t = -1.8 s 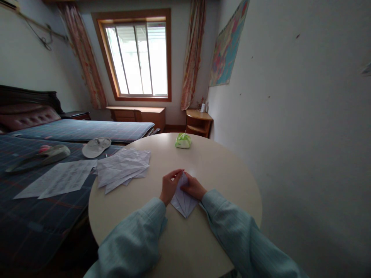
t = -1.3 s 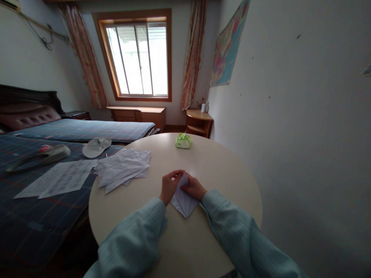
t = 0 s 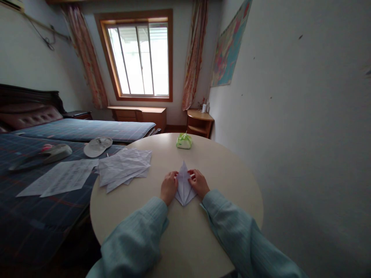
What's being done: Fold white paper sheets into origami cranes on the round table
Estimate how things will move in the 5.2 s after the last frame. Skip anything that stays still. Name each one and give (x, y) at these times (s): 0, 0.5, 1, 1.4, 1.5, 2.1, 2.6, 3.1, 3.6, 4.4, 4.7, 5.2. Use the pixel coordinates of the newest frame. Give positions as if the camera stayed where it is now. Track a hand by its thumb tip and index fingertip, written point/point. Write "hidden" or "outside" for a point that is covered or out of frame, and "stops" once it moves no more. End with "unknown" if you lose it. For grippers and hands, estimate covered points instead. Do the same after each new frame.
left hand: (176, 178)/(179, 174) (176, 180)/(181, 177) (176, 180)/(180, 177) (176, 180)/(180, 175) (176, 180)/(180, 175) (176, 180)/(180, 175) (176, 180)/(180, 175) (178, 181)/(181, 175) (181, 188)/(179, 177) (178, 180)/(181, 178) (178, 182)/(184, 179) (175, 180)/(180, 176)

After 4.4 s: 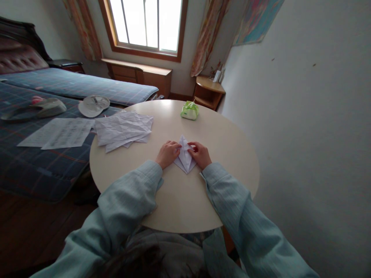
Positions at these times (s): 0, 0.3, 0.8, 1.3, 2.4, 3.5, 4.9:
folded white origami paper: (185, 157) (186, 157) (185, 154) (185, 154) (183, 142) (187, 148) (186, 146)
left hand: (180, 149)/(183, 148) (179, 150)/(186, 148) (176, 148)/(181, 145) (178, 150)/(183, 150) (176, 141)/(180, 141) (183, 148)/(184, 138) (178, 149)/(182, 147)
right hand: (189, 150)/(187, 145) (189, 151)/(189, 144) (190, 150)/(189, 144) (189, 151)/(190, 144) (193, 140)/(195, 136) (198, 143)/(199, 143) (192, 147)/(194, 137)

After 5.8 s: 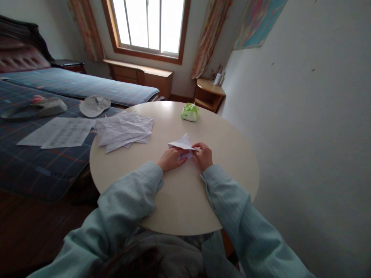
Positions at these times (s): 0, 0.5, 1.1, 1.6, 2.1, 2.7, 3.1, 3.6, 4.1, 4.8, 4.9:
left hand: (186, 159)/(190, 151) (185, 158)/(186, 147) (180, 154)/(180, 137) (179, 155)/(183, 140) (183, 161)/(186, 142) (186, 161)/(188, 142) (184, 160)/(187, 142) (181, 153)/(185, 150) (181, 152)/(186, 146) (180, 153)/(183, 148) (181, 153)/(184, 147)
right hand: (194, 149)/(192, 148) (195, 149)/(194, 147) (191, 150)/(192, 149) (188, 152)/(185, 150) (187, 153)/(185, 147) (189, 154)/(186, 147) (187, 154)/(185, 147) (186, 155)/(183, 152) (187, 154)/(184, 147) (188, 156)/(183, 152) (188, 154)/(184, 152)

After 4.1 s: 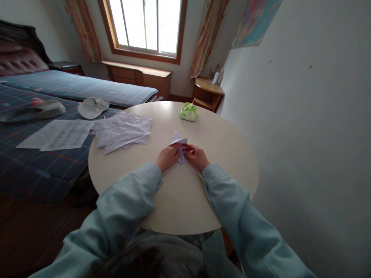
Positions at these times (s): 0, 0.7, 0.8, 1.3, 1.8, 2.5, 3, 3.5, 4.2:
left hand: (179, 152)/(184, 145) (178, 153)/(181, 148) (179, 152)/(182, 147) (177, 153)/(178, 152) (178, 151)/(177, 146) (179, 153)/(181, 151) (178, 151)/(183, 147) (174, 146)/(172, 142) (173, 147)/(171, 146)
right hand: (185, 153)/(182, 147) (186, 155)/(181, 151) (187, 154)/(182, 151) (187, 152)/(185, 147) (187, 152)/(184, 150) (185, 151)/(184, 147) (186, 149)/(184, 151) (190, 148)/(188, 151) (184, 154)/(186, 155)

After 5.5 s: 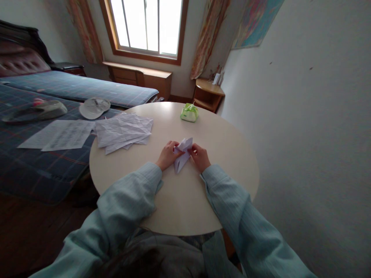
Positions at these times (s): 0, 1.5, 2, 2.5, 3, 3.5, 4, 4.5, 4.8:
folded white origami paper: (183, 154) (181, 153) (182, 157) (183, 160) (182, 163) (181, 164) (186, 155) stops
left hand: (184, 152)/(180, 147) (178, 152)/(179, 150) (175, 149)/(178, 144) (178, 151)/(183, 150) (179, 152)/(184, 149) (179, 151)/(180, 145) (185, 159)/(188, 153) (187, 158)/(187, 159) (187, 158)/(186, 159)
right hand: (188, 150)/(187, 151) (183, 156)/(187, 153) (189, 152)/(190, 151) (189, 152)/(184, 151) (184, 155)/(179, 154) (181, 158)/(178, 154) (190, 152)/(188, 150) (191, 152)/(188, 149) (187, 153)/(184, 150)

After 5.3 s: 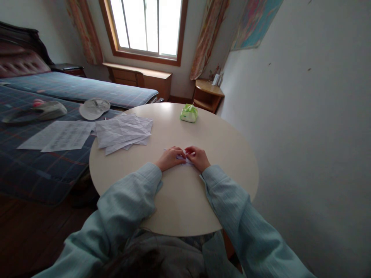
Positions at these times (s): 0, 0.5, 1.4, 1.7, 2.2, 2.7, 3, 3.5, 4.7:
folded white origami paper: (185, 158) (186, 158) (184, 146) (179, 144) (180, 152) (181, 153) (181, 153) stops
left hand: (186, 161)/(186, 160) (187, 159)/(187, 160) (174, 145)/(178, 148) (175, 145)/(175, 143) (178, 151)/(180, 148) (183, 145)/(182, 148) (184, 149)/(180, 150) (184, 151)/(181, 150) (187, 154)/(181, 152)
right hand: (187, 154)/(184, 151) (186, 156)/(185, 149) (203, 142)/(202, 139) (197, 143)/(196, 144) (184, 152)/(187, 152) (184, 152)/(186, 151) (183, 153)/(184, 153) (186, 152)/(184, 153) (186, 153)/(188, 151)

